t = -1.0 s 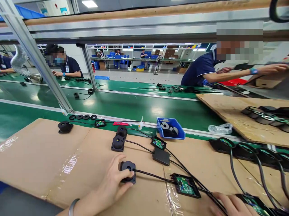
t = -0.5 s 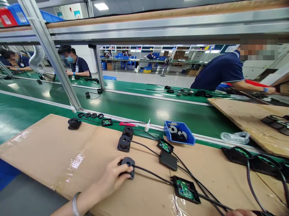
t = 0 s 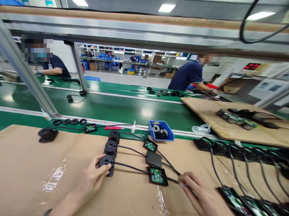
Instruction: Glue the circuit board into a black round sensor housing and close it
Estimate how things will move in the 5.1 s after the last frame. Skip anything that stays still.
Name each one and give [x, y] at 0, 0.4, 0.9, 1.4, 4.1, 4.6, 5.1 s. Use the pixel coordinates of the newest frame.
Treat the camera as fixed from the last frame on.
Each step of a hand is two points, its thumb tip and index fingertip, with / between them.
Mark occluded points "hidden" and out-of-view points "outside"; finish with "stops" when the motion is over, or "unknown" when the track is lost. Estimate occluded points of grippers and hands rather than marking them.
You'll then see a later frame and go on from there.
black round sensor housing with cable and box: [203, 144] [203, 144] [203, 144] [203, 144] [203, 144] [208, 143] [150, 165]
capped black sensor housing with cable and box: [107, 164] [107, 161] [108, 162] [107, 163] hidden hidden [21, 174]
capped black sensor housing with cable and box: [111, 148] [111, 148] [111, 148] [111, 150] hidden hidden [27, 157]
capped black sensor housing with cable and box: [114, 137] [114, 137] [114, 137] [116, 139] hidden hidden [35, 141]
left hand: [105, 168]/[111, 168] [106, 167]/[110, 165] [108, 162]/[109, 151] [120, 151]/[122, 129] unknown
right hand: [181, 177]/[177, 178] [159, 132]/[160, 131] [160, 149]/[157, 147] [169, 168]/[164, 159] [114, 158]/[109, 155] [203, 136]/[206, 133] [158, 181]/[156, 160]

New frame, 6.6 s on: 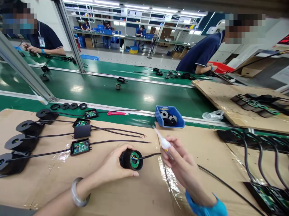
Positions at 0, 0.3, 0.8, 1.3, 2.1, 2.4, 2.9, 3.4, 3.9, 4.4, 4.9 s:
black round sensor housing with cable and box: [131, 160] [132, 163] [134, 168] [134, 168] [135, 168] [135, 168] [135, 167] [135, 168] [139, 168] stops
small white glue bottle: [163, 142] [174, 166] [175, 169] [167, 178] [165, 177] [166, 177] [164, 177] [165, 183] [167, 182] [161, 179] [168, 176]
left hand: [139, 177]/[136, 152] [139, 181]/[138, 157] [140, 188]/[142, 160] [139, 187]/[143, 161] [139, 186]/[143, 161] [138, 185]/[143, 160] [138, 185]/[143, 160] [139, 184]/[143, 161] [146, 189]/[139, 163] stops
right hand: [168, 143]/[161, 138] [176, 165]/[170, 161] [176, 166]/[170, 164] [162, 178]/[161, 172] [160, 177]/[158, 170] [160, 176]/[159, 171] [159, 177]/[157, 171] [161, 182]/[160, 176] [160, 181]/[162, 170] [155, 179]/[155, 170] [164, 176]/[164, 168]

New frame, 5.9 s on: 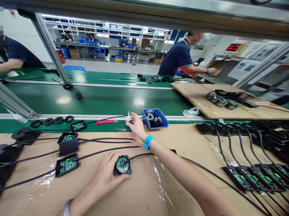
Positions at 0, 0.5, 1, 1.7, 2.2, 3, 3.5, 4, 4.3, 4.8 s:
black round sensor housing with cable and box: [122, 166] [124, 170] [124, 170] [125, 162] [126, 161] [126, 161] [125, 158] [124, 164] [131, 166] [135, 170]
black ring-shaped cap: hidden [153, 122] [124, 154] [124, 162] [125, 161] [124, 161] [123, 159] [123, 164] [130, 169] [133, 171]
left hand: [126, 174]/[126, 157] [119, 155]/[119, 148] [127, 159]/[125, 140] [123, 169]/[127, 166] [125, 170]/[129, 166] [125, 169]/[126, 172] [121, 173]/[127, 164] [118, 172]/[129, 157] [128, 173]/[132, 160] [136, 162]/[136, 166]
right hand: [127, 119]/[129, 115] [152, 119]/[155, 120] [131, 161]/[130, 157] [140, 161]/[137, 163] [141, 160]/[137, 163] [137, 174]/[130, 176] unknown

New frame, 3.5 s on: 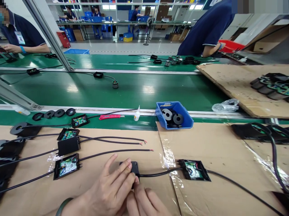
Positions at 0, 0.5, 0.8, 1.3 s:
black round sensor housing with cable and box: [131, 171] [130, 178] [139, 183] [144, 194]
black ring-shaped cap: [129, 170] [129, 177] [138, 184] [142, 190]
left hand: [126, 192]/[134, 178] [123, 185]/[137, 168] [135, 187]/[141, 173] [146, 180]/[145, 183]

